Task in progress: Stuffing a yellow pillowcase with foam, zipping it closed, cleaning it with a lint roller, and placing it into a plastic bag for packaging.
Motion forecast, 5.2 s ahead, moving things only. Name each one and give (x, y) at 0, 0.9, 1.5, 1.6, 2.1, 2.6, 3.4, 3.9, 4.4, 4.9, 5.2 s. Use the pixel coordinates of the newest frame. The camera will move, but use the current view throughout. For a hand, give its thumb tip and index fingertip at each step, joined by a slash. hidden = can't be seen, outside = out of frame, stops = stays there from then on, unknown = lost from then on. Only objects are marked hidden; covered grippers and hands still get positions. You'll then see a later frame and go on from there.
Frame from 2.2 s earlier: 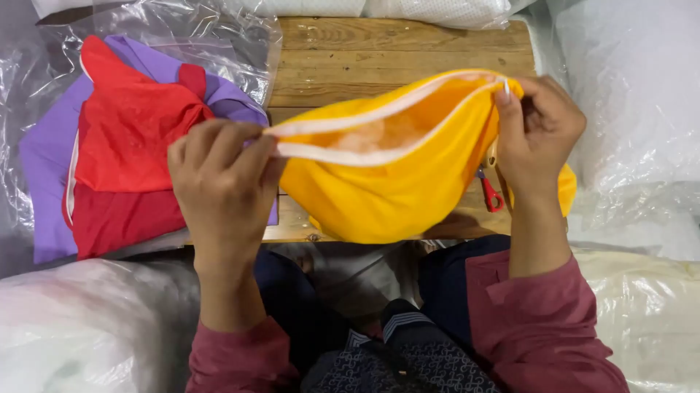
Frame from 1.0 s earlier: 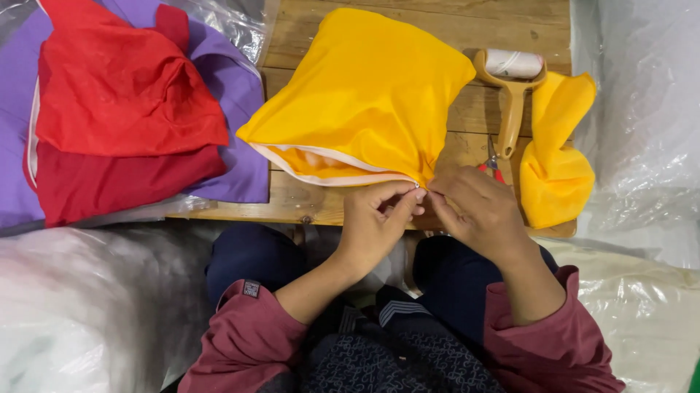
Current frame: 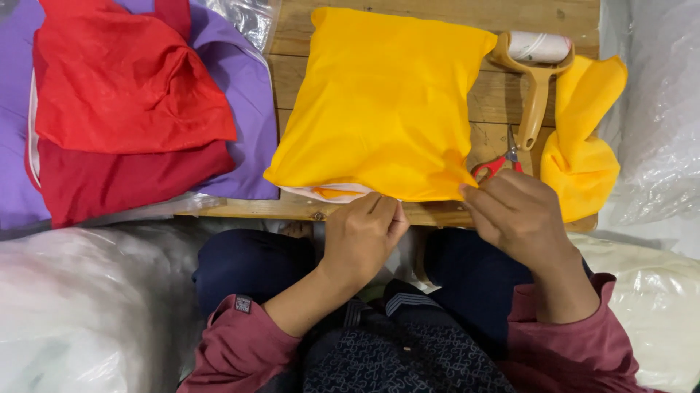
yellow stuffed zip pillowcase: (383, 107) (411, 150) (408, 140) (411, 131) (435, 111) (440, 117) (437, 80) (435, 81) (389, 139) (382, 155) (377, 150)
left hand: (392, 203)/(386, 218) (426, 131)/(446, 83) (385, 92)/(348, 90) (395, 105)/(373, 89) (401, 127)/(370, 79) (395, 165)/(376, 88) (411, 154)/(379, 104) (381, 105)/(355, 66) (302, 110)/(323, 107) (369, 124)/(370, 86) (390, 136)/(379, 93)
right hand: (467, 191)/(463, 197) (425, 119)/(422, 64) (452, 89)/(467, 82) (448, 83)/(441, 79) (488, 125)/(474, 88) (527, 70)/(516, 45) (451, 141)/(461, 89) (470, 125)/(488, 70) (517, 87)/(487, 82) (387, 137)/(393, 91) (375, 156)/(368, 117)

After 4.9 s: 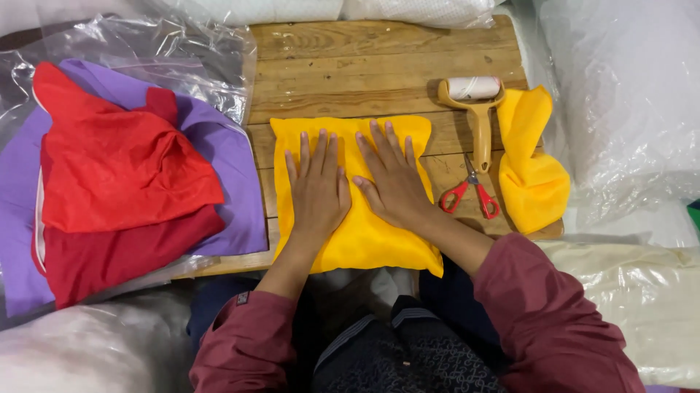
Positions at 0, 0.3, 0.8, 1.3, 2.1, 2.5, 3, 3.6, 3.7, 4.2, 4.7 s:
yellow stuffed zip pillowcase: (355, 193) (352, 189) (363, 204) (386, 158) (365, 147) (367, 144) (363, 116) (350, 123) stops
lint roller with tan handle: (475, 105) (475, 105) (475, 105) (475, 105) (475, 105) (475, 105) (475, 105) (476, 99) (473, 102) (311, 149) (264, 106)
left hand: (340, 168)/(335, 136) (361, 175)/(346, 140) (359, 170)/(335, 161) (375, 187)/(367, 163) (322, 148)/(297, 132) (309, 137)/(294, 130) (358, 175)/(343, 159) (319, 185)/(341, 137) (312, 187)/(333, 140) (337, 198)/(347, 170) (329, 210)/(336, 175)
right hand: (357, 177)/(356, 137) (351, 194)/(340, 161) (370, 158)/(384, 139) (417, 126)/(424, 108) (400, 139)/(411, 102) (419, 114)/(423, 102) (367, 192)/(365, 142) (466, 133)/(493, 96) (466, 139)/(485, 98) (375, 176)/(364, 144) (325, 132)/(320, 110)

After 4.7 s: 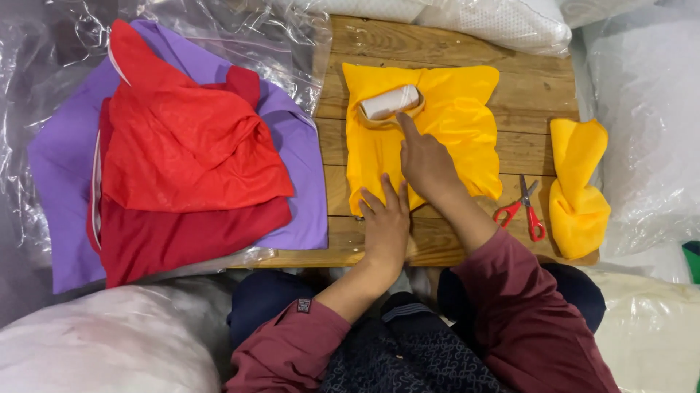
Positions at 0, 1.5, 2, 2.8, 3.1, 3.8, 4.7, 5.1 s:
yellow stuffed zip pillowcase: (422, 138) (431, 141) (434, 145) (436, 143) (433, 145) (442, 148) (433, 148) (452, 154)
lint roller with tan handle: (395, 114) (391, 116) (403, 69) (466, 144) (460, 102) (533, 145) (501, 88) (536, 115)
left hand: (388, 216)/(401, 183) (385, 228)/(386, 209) (390, 226)/(387, 206) (417, 217)/(430, 196) (414, 220)/(427, 196) (451, 217)/(470, 201) (440, 232)/(450, 201) (436, 177)/(437, 159)
right hand: (406, 140)/(401, 117) (395, 142)/(398, 116) (409, 87)/(413, 61) (456, 177)/(461, 151) (448, 131)/(453, 107) (523, 173)/(529, 140) (485, 112)/(490, 91) (511, 150)/(519, 118)

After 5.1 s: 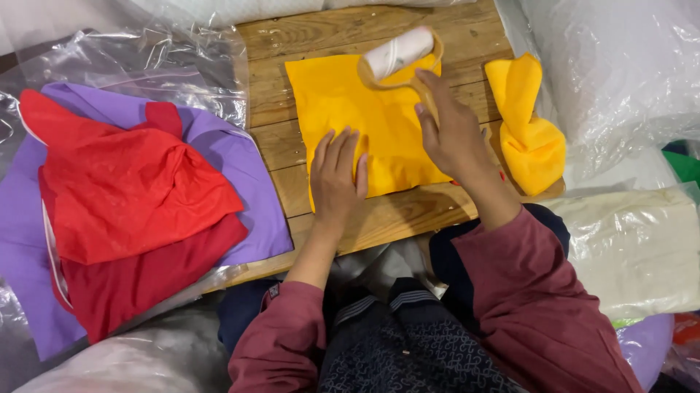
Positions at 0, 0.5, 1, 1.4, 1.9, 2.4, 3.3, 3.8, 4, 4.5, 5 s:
lint roller with tan handle: (406, 68) (410, 116) (463, 134) (415, 156) (417, 153) (444, 148) (384, 120) (423, 115) (386, 119) (313, 69) (399, 122)
left hand: (361, 153)/(356, 135) (373, 160)/(344, 129) (379, 168)/(347, 131) (352, 154)/(348, 121) (354, 158)/(346, 130) (358, 158)/(349, 130) (377, 169)/(373, 158) (395, 189)/(403, 155) (394, 199)/(396, 160) (395, 197)/(392, 163) (395, 189)/(407, 161)
right hand: (421, 107)/(419, 72) (445, 121)/(420, 104) (498, 138)/(475, 119) (441, 154)/(429, 137) (440, 152)/(431, 142) (469, 152)/(462, 140) (407, 122)/(407, 118) (446, 132)/(438, 119) (404, 128)/(395, 116) (325, 83)/(318, 65) (420, 120)/(411, 115)

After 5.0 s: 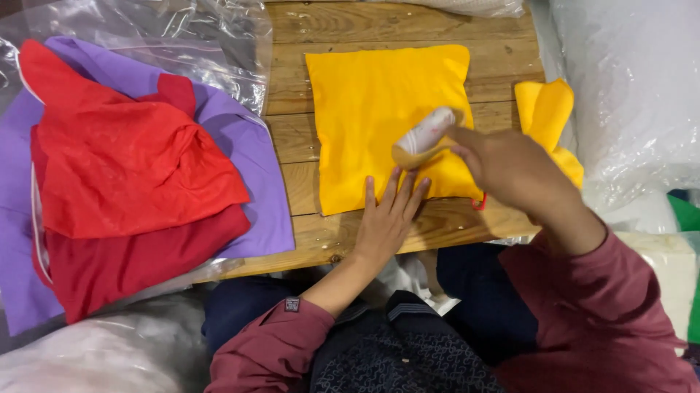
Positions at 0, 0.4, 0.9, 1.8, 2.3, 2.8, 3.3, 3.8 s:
lint roller with tan handle: (432, 140) (403, 120) (376, 65) (410, 81) (452, 59) (374, 113) (363, 51) (482, 136)
left hand: (413, 205)/(431, 180) (411, 210)/(416, 179) (414, 212)/(416, 178) (403, 215)/(419, 179) (405, 215)/(421, 181) (402, 214)/(416, 182) (407, 204)/(419, 180) (332, 191)/(345, 142)
right hand: (457, 143)/(445, 133) (416, 135)/(413, 120) (390, 83)/(388, 66) (424, 98)/(422, 77) (477, 76)/(467, 57) (386, 131)/(380, 116) (380, 71)/(386, 41) (477, 160)/(481, 170)

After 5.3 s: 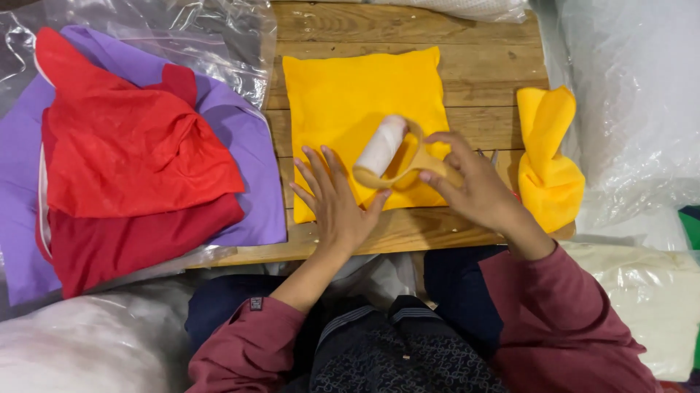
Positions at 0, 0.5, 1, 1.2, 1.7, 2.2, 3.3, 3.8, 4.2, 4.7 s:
lint roller with tan handle: (397, 156) (340, 128) (304, 75) (369, 60) (400, 144) (354, 74) (423, 142) (402, 63) (446, 51) (434, 164)
left hand: (385, 195)/(326, 149) (380, 194)/(310, 156) (380, 191)/(311, 155) (387, 187)/(321, 153) (386, 190)/(366, 154) (384, 190)/(376, 155) (413, 213)/(420, 180) (412, 212)/(417, 179) (412, 211)/(412, 173) (401, 192)/(357, 136)
right hand: (429, 162)/(435, 134) (352, 145)/(343, 130) (318, 91)/(308, 76) (389, 80)/(378, 57) (416, 160)/(408, 143) (364, 92)/(361, 75) (439, 156)/(433, 143) (410, 78)/(408, 65) (464, 70)/(455, 55) (453, 180)/(447, 163)

